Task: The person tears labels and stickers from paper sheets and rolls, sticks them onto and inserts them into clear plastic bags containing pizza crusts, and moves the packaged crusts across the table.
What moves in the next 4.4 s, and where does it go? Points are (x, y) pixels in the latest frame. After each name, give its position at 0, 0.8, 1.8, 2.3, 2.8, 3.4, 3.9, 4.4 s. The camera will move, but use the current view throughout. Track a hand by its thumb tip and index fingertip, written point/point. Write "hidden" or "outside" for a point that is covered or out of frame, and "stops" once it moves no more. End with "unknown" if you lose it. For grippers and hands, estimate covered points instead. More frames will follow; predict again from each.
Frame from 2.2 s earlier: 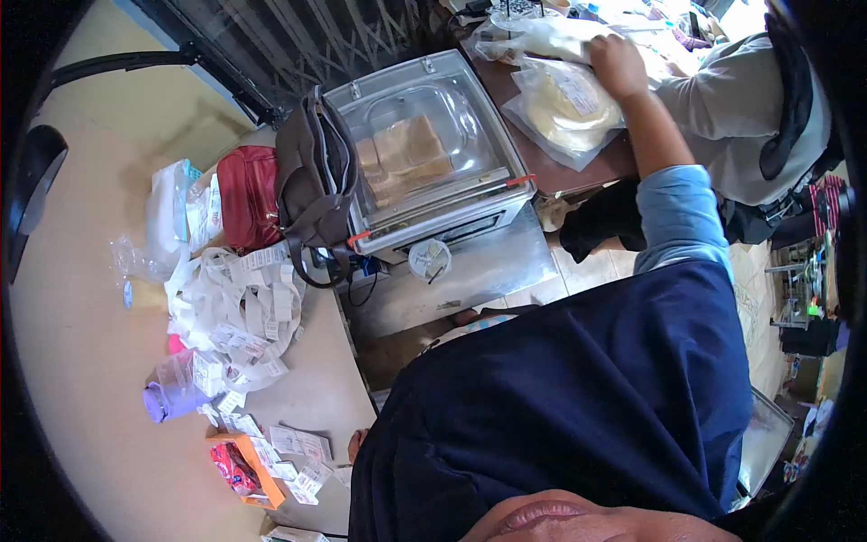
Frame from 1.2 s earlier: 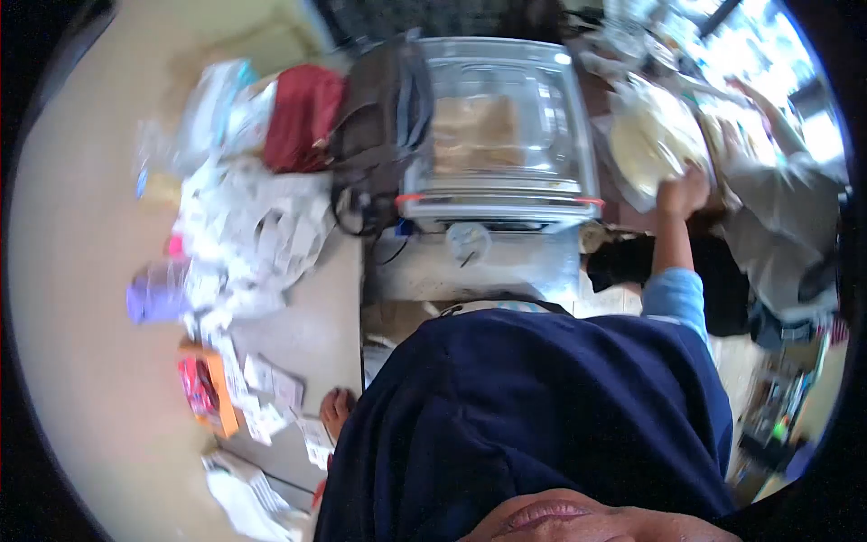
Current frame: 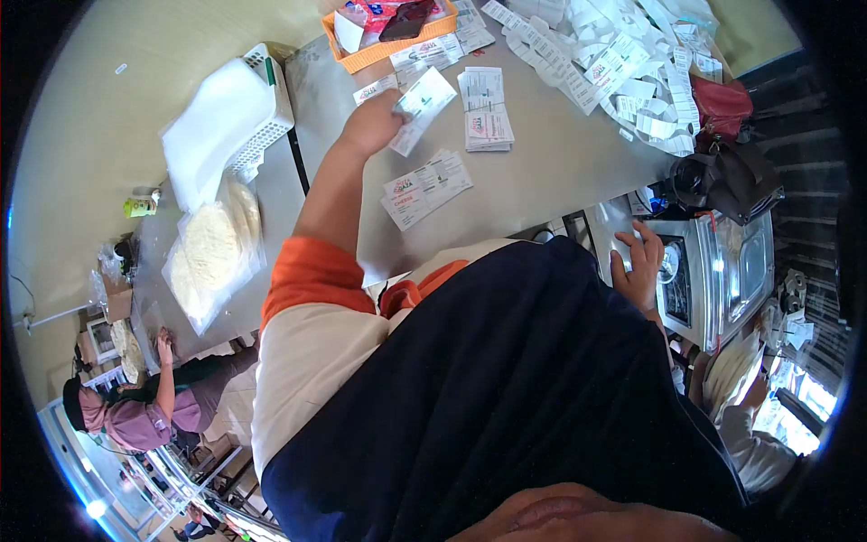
long white sticker strip: (549, 57) (549, 57) (561, 62) (542, 68) (533, 72) (560, 85) (542, 144) (545, 54)
printed paper label: (421, 110) (388, 201) stops
left hand: (409, 127)/(405, 113) (400, 224)/(397, 186) (396, 230)/(396, 197) (432, 193)/(428, 154) (488, 135)/(499, 132) (513, 160)/(514, 122) (337, 121)/(342, 105) (415, 133)/(418, 118)
right hand: (618, 255)/(622, 236) (429, 196)/(438, 167) (567, 71)/(577, 66) (571, 94)/(555, 74) (570, 123)/(568, 98) (578, 154)/(591, 162) (686, 203)/(679, 184) (710, 77)/(726, 62)

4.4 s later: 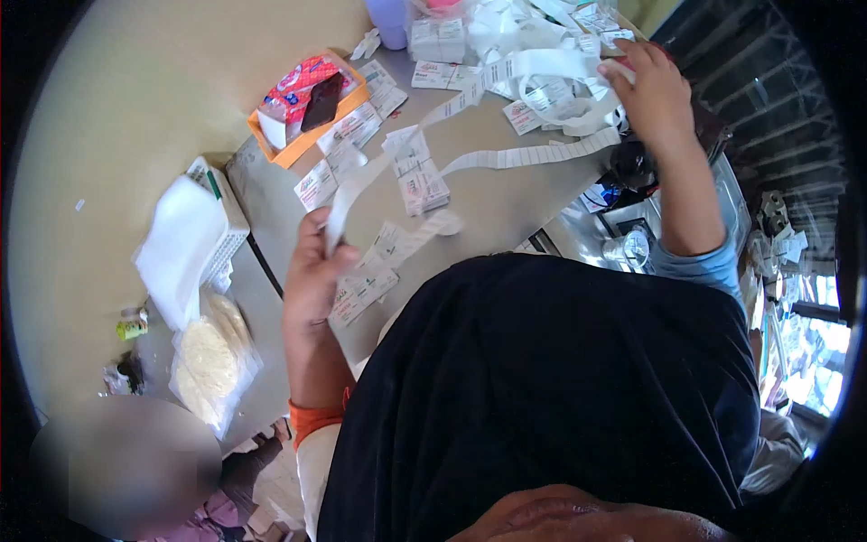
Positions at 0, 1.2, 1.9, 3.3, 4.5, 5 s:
long white sticker strip: (440, 115) (477, 209) (434, 201) (412, 258) (422, 260) (419, 261)
printed paper label: (360, 289) (360, 289) (360, 289) (360, 289) (357, 288) (304, 264)
left hand: (345, 235)/(345, 219) (384, 259)/(400, 237) (430, 279)/(441, 273) (354, 279)/(351, 277) (348, 304)/(331, 285) (293, 302)/(292, 294)
right hand: (611, 66)/(624, 42) (452, 204)/(467, 263) (461, 163)/(457, 186) (429, 209)/(419, 195) (439, 211)/(431, 202) (434, 205)/(427, 193)

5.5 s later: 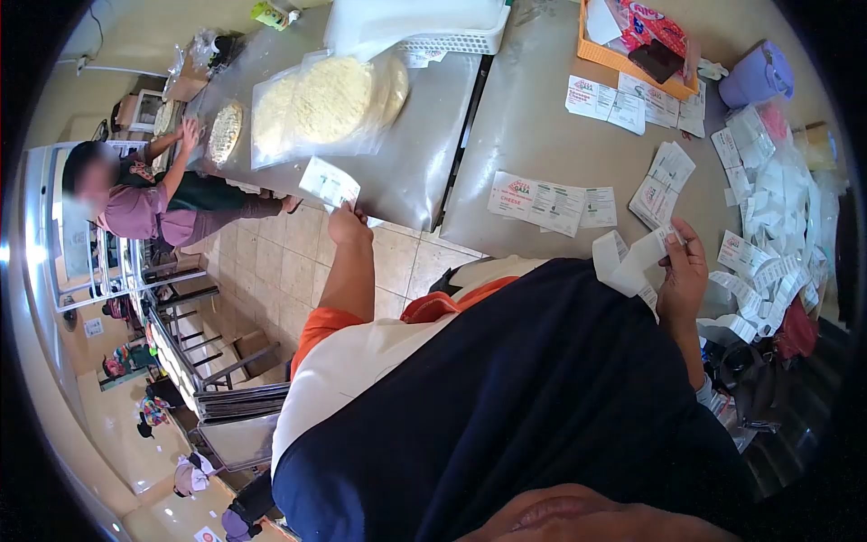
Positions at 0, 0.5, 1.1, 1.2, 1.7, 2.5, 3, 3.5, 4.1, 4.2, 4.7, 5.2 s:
long white sticker strip: (634, 260) (637, 267) (638, 268) (637, 267) (649, 260) (638, 267) (636, 274) (640, 273) (638, 272) (642, 269) (627, 254) (657, 253)
printed paper label: (329, 183) (319, 123) (332, 92) (359, 90) (511, 95) stops
pizza crust in clear bag: (333, 100) (333, 100) (347, 101) (345, 107) (488, 117) stops
printed paper label: (535, 202) (535, 202) (535, 202) (535, 202) (535, 202) (535, 202) (546, 203) (545, 202) (536, 133) (426, 107) (337, 161) (340, 170)
left hand: (343, 201)/(346, 202) (320, 141)/(323, 142) (289, 88)/(293, 92) (290, 71)/(296, 77) (463, 121)/(443, 134) (584, 217)/(582, 210) (543, 215)/(534, 208) (537, 213)/(533, 186) (514, 148)/(518, 142) (417, 129)/(423, 123) (346, 175)/(349, 175) (342, 183)/(347, 183)
right hand: (673, 236)/(672, 219) (675, 245)/(674, 228) (677, 250)/(679, 232) (677, 252)/(679, 231) (663, 262)/(672, 232) (688, 256)/(664, 242) (676, 262)/(662, 250) (677, 263)/(666, 251) (675, 263)/(667, 249) (676, 260)/(668, 246) (655, 245)/(647, 232) (666, 261)/(657, 247)

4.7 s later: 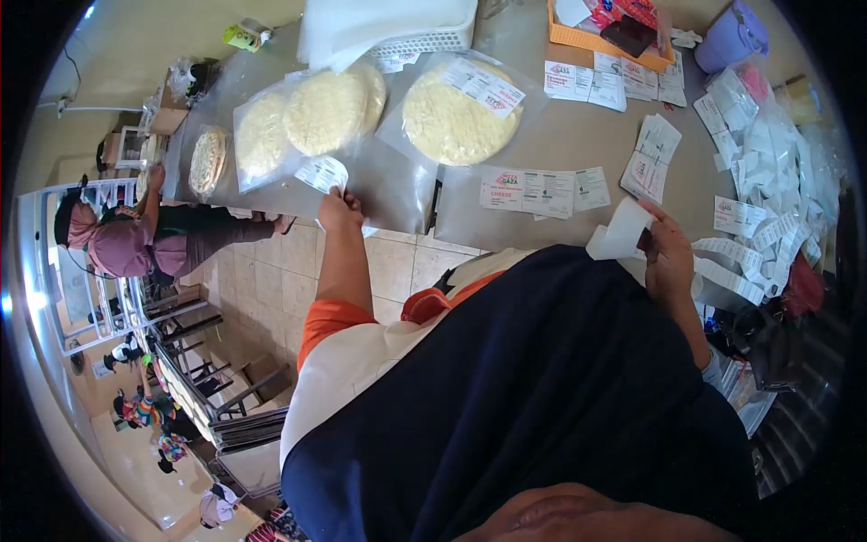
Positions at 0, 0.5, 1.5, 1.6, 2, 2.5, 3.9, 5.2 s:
long white sticker strip: (625, 230) (654, 226) (661, 234) (669, 232) (665, 240) (660, 237) (685, 257) (656, 236)
printed paper label: (324, 175) (327, 184) (308, 142) (316, 136) (325, 115) (314, 110) (477, 91) (469, 90)
pizza crust in clear bag: (325, 112) (325, 112) (325, 112) (325, 112) (325, 112) (329, 105) (474, 110) (459, 111)
left hand: (334, 187)/(337, 187) (331, 196)/(336, 195) (317, 169)/(314, 168) (308, 181)/(304, 178) (309, 130)/(310, 132) (316, 126)/(321, 126) (528, 150)/(518, 126) (540, 194)/(535, 193)
right hand: (652, 218)/(642, 205) (664, 232)/(654, 220) (662, 251)/(652, 236) (664, 253)/(654, 239) (661, 249)/(650, 239) (659, 242)/(647, 234) (718, 244)/(715, 218) (704, 239)/(673, 217)

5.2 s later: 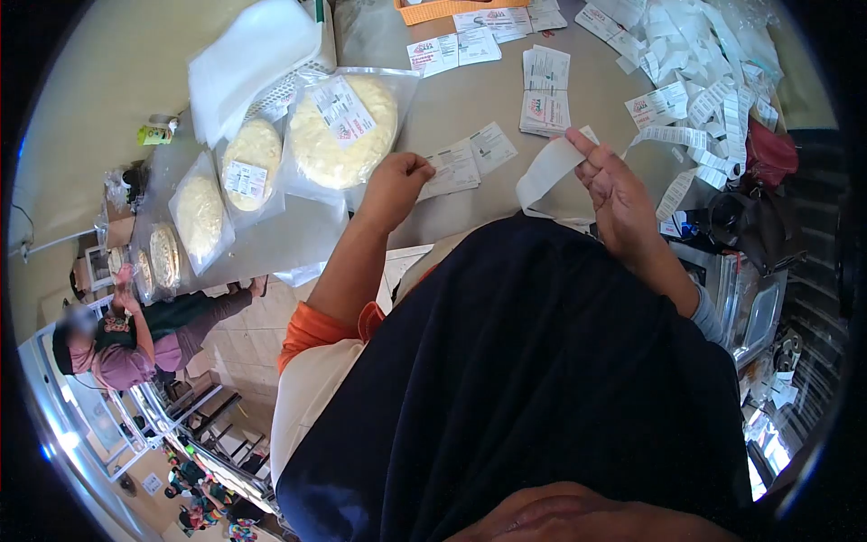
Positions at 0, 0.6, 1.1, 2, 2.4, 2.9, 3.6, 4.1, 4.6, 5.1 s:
long white sticker strip: (553, 165) (548, 172) (544, 179) (481, 174) (472, 178) (460, 177) (469, 181) (468, 182) (474, 189) (439, 199)
printed paper label: (443, 172) (443, 169) (448, 169) (244, 265) (232, 248) (231, 245) (201, 221) (219, 180) (247, 130) (244, 132)
pizza crust in clear bag: (199, 214) (199, 214) (199, 214) (199, 214) (199, 214) (199, 214) (202, 209) (192, 231) (247, 169) (248, 168)
left hand: (430, 174)/(428, 175) (432, 183)/(413, 169) (405, 169)/(403, 165) (248, 276)/(253, 277) (236, 256)/(240, 256) (233, 253)/(235, 253) (214, 260)/(222, 255) (149, 232)/(154, 230) (226, 193)/(235, 187) (371, 181)/(364, 166)
right hand: (607, 146)/(568, 138) (582, 166)/(562, 147) (575, 173)/(559, 146) (517, 155)/(509, 130) (505, 166)/(504, 140) (491, 162)/(492, 137) (501, 173)/(502, 147) (496, 175)/(495, 148) (503, 180)/(501, 148) (453, 181)/(432, 161)

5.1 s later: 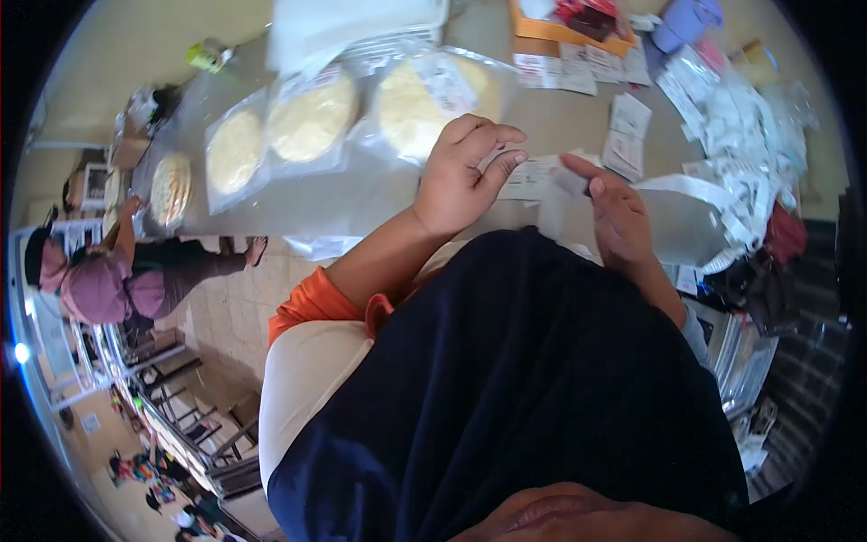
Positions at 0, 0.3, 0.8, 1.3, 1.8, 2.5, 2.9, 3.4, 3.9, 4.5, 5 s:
long white sticker strip: (572, 196) (621, 194) (660, 192) (648, 195) (641, 196) (630, 195) (646, 192) (640, 188) (639, 187) (640, 187) (622, 191)
left hand: (516, 158)/(519, 140) (574, 193)/(579, 168) (604, 208)/(613, 185) (600, 226)/(608, 205) (595, 226)/(600, 206) (594, 213)/(591, 191) (603, 207)/(613, 196) (520, 184)/(512, 182) (519, 178)/(501, 155) (498, 166)/(496, 156) (503, 171)/(506, 161)
right hand: (594, 183)/(573, 160) (647, 194)/(593, 179) (676, 207)/(625, 168) (660, 229)/(614, 188) (648, 218)/(604, 199) (658, 188)/(622, 191) (657, 185)/(614, 195) (637, 203)/(616, 204) (637, 208)/(616, 205) (639, 212)/(620, 206) (617, 208)/(602, 201)

